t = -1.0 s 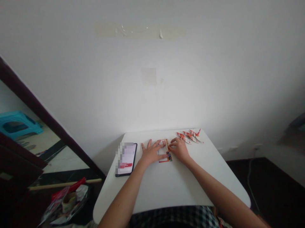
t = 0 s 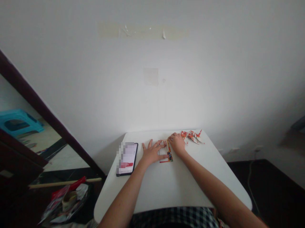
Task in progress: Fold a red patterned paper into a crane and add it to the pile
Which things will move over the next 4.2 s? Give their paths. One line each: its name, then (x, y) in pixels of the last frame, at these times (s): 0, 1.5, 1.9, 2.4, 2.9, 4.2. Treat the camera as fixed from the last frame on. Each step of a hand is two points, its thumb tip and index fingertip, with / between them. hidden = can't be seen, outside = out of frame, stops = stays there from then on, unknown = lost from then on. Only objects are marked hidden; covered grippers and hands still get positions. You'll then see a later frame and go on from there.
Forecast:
right hand: (169, 138)/(168, 139) (173, 159)/(169, 152) (173, 158)/(170, 152) (172, 151)/(169, 151) (170, 141)/(168, 141) (169, 140)/(168, 140)

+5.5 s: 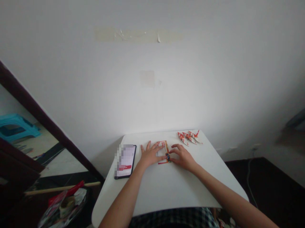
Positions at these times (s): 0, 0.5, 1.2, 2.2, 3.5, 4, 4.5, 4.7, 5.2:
right hand: (172, 159)/(169, 154) (173, 159)/(170, 155) (169, 151)/(168, 151) (167, 140)/(167, 140) (171, 157)/(169, 149) (172, 161)/(170, 152) (166, 159)/(164, 154) (166, 158)/(164, 154) (168, 152)/(166, 153)

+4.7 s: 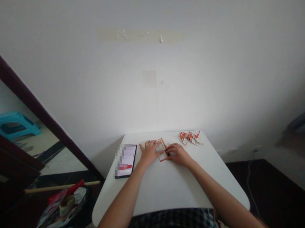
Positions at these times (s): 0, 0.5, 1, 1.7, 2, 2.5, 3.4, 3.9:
left hand: (163, 151)/(161, 143) (160, 148)/(159, 144) (164, 153)/(160, 144) (165, 155)/(163, 145) (164, 156)/(164, 148) (167, 163)/(165, 150) (164, 160)/(164, 149) (163, 149)/(161, 150)
right hand: (166, 159)/(165, 154) (168, 153)/(167, 153) (172, 150)/(172, 151) (176, 146)/(178, 145) (176, 149)/(170, 142) (173, 154)/(167, 150) (172, 159)/(168, 150) (176, 148)/(173, 142)

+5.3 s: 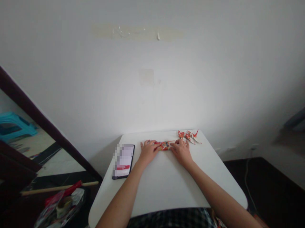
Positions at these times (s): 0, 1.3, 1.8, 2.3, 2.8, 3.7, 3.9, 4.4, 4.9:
right hand: (171, 147)/(170, 144) (172, 148)/(170, 146) (171, 148)/(170, 146) (171, 148)/(170, 145) (172, 148)/(170, 145) (171, 148)/(170, 145) (172, 148)/(170, 146) (170, 148)/(171, 147) (168, 149)/(166, 149)

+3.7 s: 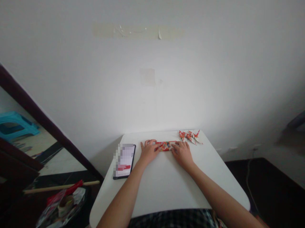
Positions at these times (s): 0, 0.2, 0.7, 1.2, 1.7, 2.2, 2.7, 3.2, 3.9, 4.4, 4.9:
left hand: (161, 148)/(162, 145) (161, 149)/(162, 145) (162, 149)/(161, 146) (164, 149)/(160, 145) (162, 149)/(160, 145) (158, 150)/(160, 146) (157, 151)/(159, 146) (158, 154)/(159, 147) (160, 155)/(156, 148) (162, 152)/(164, 148) (165, 153)/(164, 146)
right hand: (172, 148)/(171, 145) (172, 149)/(171, 146) (170, 148)/(171, 147) (168, 149)/(167, 149) (169, 149)/(169, 148) (173, 149)/(170, 148) (177, 150)/(171, 148) (180, 151)/(173, 143) (182, 151)/(174, 145) (173, 149)/(168, 146) (171, 151)/(169, 151)

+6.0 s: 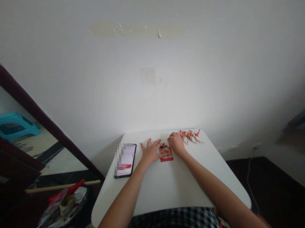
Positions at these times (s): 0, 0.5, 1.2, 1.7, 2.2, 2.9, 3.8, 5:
right hand: (169, 139)/(167, 141) (169, 139)/(167, 141) (173, 155)/(170, 157) (174, 157)/(172, 158) (174, 158)/(172, 159) (170, 145)/(169, 146) (169, 138)/(167, 139) (174, 158)/(173, 160)

